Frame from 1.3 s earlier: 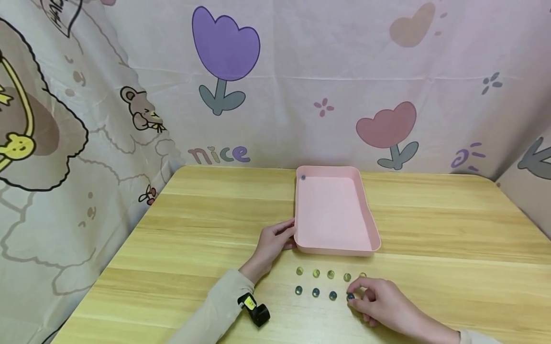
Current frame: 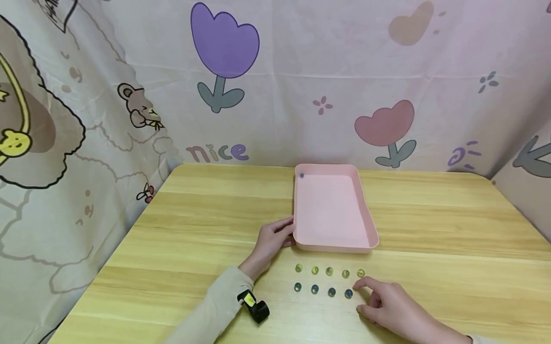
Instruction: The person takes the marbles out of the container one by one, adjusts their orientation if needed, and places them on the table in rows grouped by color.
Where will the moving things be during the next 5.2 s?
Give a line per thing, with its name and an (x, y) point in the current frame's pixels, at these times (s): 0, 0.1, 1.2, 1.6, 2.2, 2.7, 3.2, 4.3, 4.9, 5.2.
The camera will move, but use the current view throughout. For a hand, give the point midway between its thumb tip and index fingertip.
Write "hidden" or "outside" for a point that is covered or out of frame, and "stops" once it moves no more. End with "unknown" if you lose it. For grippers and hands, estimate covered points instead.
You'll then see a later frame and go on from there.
dark blue glass marble: (301, 175) (301, 175) (301, 175) (301, 175) (301, 175) hidden hidden (306, 162) (313, 170) (317, 179)
right hand: (350, 304) (352, 306) (330, 179) (314, 174) (300, 175) (297, 180) (297, 180) (301, 162) (309, 172) (313, 182)

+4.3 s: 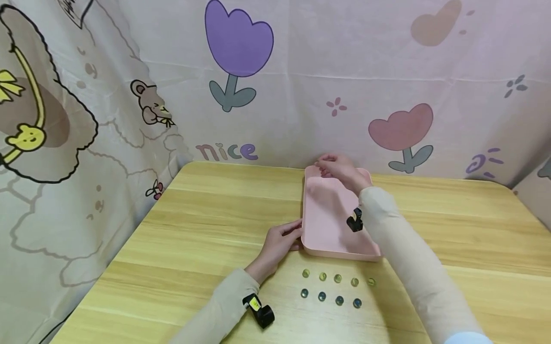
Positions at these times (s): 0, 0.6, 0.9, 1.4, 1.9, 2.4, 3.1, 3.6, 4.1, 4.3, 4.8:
dark blue glass marble: (317, 164) (325, 174) (329, 183) (330, 190) (326, 207) (339, 235) (356, 256) (371, 270) (378, 284) (380, 295) (376, 301)
right hand: (312, 164) (321, 175) (325, 186) (325, 195) (321, 211) (334, 239) (353, 261) (369, 274) (377, 292) (378, 302) (374, 308)

